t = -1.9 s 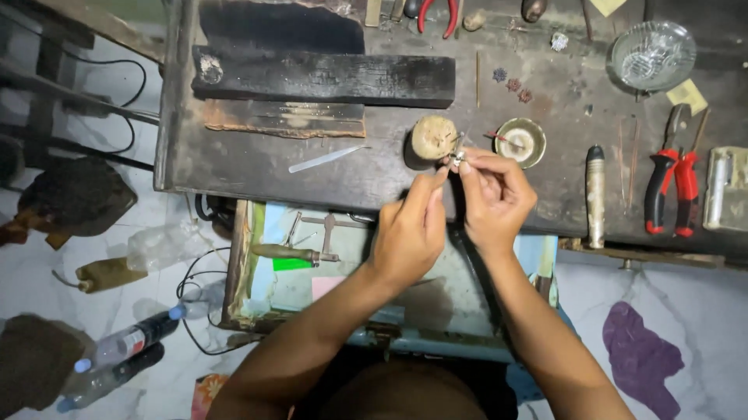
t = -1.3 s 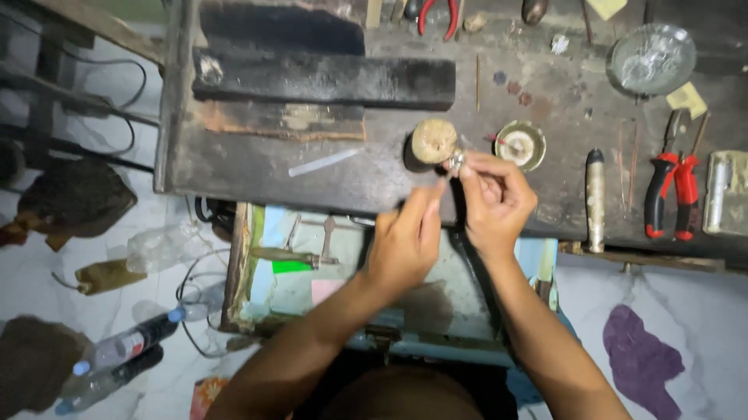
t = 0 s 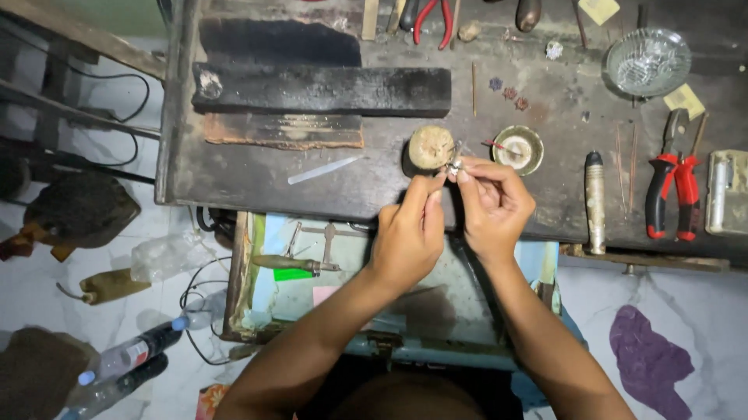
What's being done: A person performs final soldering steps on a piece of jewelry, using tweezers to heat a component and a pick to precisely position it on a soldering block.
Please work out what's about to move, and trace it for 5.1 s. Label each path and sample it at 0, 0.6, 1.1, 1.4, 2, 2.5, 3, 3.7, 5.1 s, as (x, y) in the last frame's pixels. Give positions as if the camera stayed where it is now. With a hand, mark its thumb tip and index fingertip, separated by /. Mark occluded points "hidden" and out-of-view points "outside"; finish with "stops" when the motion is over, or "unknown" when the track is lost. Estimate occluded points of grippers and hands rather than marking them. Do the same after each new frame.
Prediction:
thin metal needle file: (446, 170) (445, 178) (447, 171) (448, 164) (446, 177) (446, 170) (446, 167) (443, 185) (432, 180)
left hand: (434, 196)/(448, 182) (434, 200)/(447, 191) (438, 194)/(452, 179) (441, 192)/(452, 182) (434, 196)/(448, 184) (440, 194)/(452, 180) (443, 193)/(454, 175) (434, 202)/(444, 195) (428, 199)/(432, 188)

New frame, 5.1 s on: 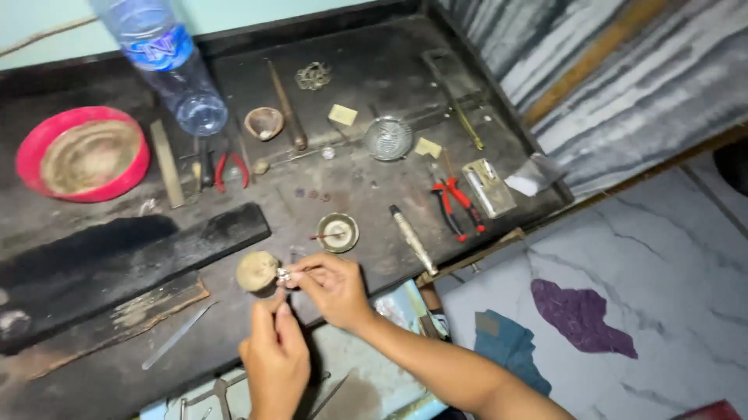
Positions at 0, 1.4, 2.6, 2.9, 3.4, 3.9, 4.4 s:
thin metal needle file: (280, 294) (278, 278) (283, 296) (284, 298) (279, 288) (280, 275) (282, 283)

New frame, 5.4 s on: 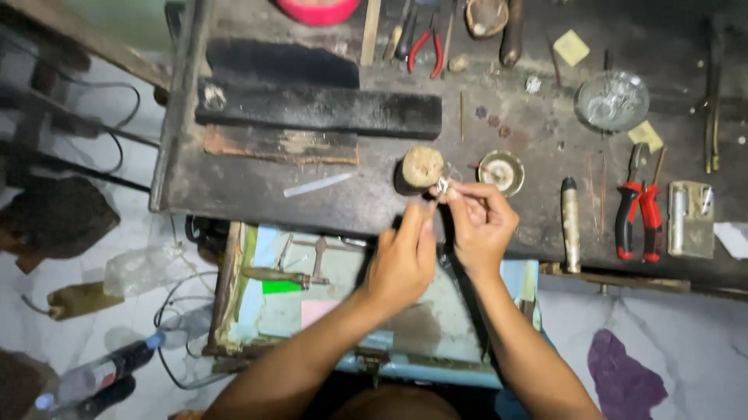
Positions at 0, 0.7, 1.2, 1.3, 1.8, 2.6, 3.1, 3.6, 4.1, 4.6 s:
thin metal needle file: (434, 202) (438, 185) (436, 196) (440, 178) (439, 184) (435, 195) (434, 202) (435, 199) (436, 194) (439, 180)

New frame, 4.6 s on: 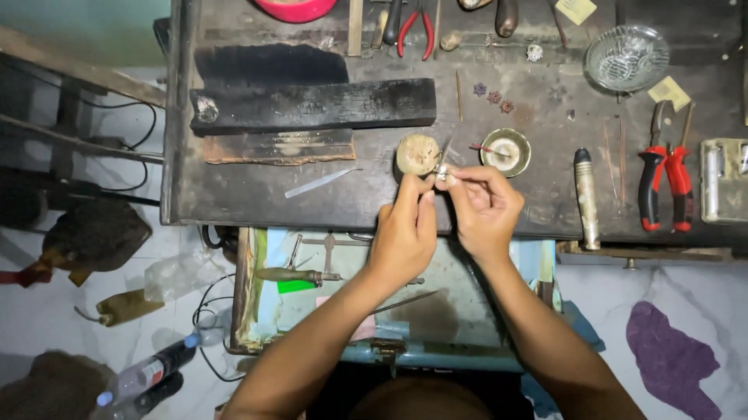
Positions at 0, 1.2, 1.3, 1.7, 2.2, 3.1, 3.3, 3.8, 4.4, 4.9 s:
thin metal needle file: (435, 171) (433, 195) (433, 179) (432, 192) (433, 175) (430, 188) stops

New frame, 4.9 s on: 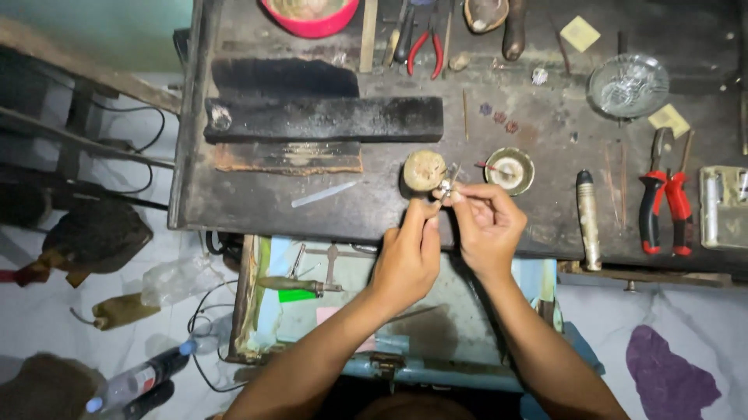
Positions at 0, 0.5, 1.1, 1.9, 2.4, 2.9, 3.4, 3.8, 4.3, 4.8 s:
ornate silver ring: (445, 188) (446, 186) (447, 182) (496, 227) (517, 224) (522, 239) (509, 251) stops
thin metal needle file: (438, 202) (438, 205) (440, 201) (400, 246) (396, 238) stops
left hand: (434, 216)/(444, 204) (434, 217)/(442, 210) (435, 222)/(440, 214) (386, 277)/(390, 258) stops
right hand: (457, 191)/(460, 186) (458, 191)/(460, 185) (458, 190)/(460, 186) (509, 237)/(520, 232) (536, 242)/(537, 224) (530, 257)/(544, 246) (501, 268)/(555, 255) (495, 265)/(557, 262) (489, 266)/(556, 265) (487, 262)/(555, 268)

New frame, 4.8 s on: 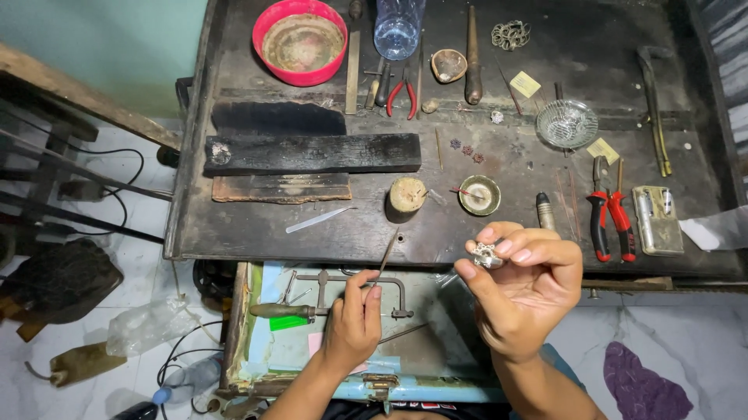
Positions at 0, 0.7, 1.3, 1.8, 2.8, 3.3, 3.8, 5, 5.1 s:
ornate silver ring: (487, 255) (480, 246) (429, 209) stops
thin metal needle file: (385, 259) (385, 261) (402, 270) (410, 243) (420, 228) (423, 217) (422, 229) (423, 215) (423, 211)
left hand: (375, 293)/(378, 277) (376, 294)/(379, 277) (390, 307)/(390, 283) (401, 273)/(408, 252) (416, 248)/(423, 235) (420, 242)/(429, 231) (420, 250)/(426, 239) (421, 242)/(428, 229) (422, 239)/(429, 224)
right hand: (466, 265)/(521, 264) (458, 255)/(511, 253) (426, 220)/(436, 211) (435, 215)/(438, 209) stops

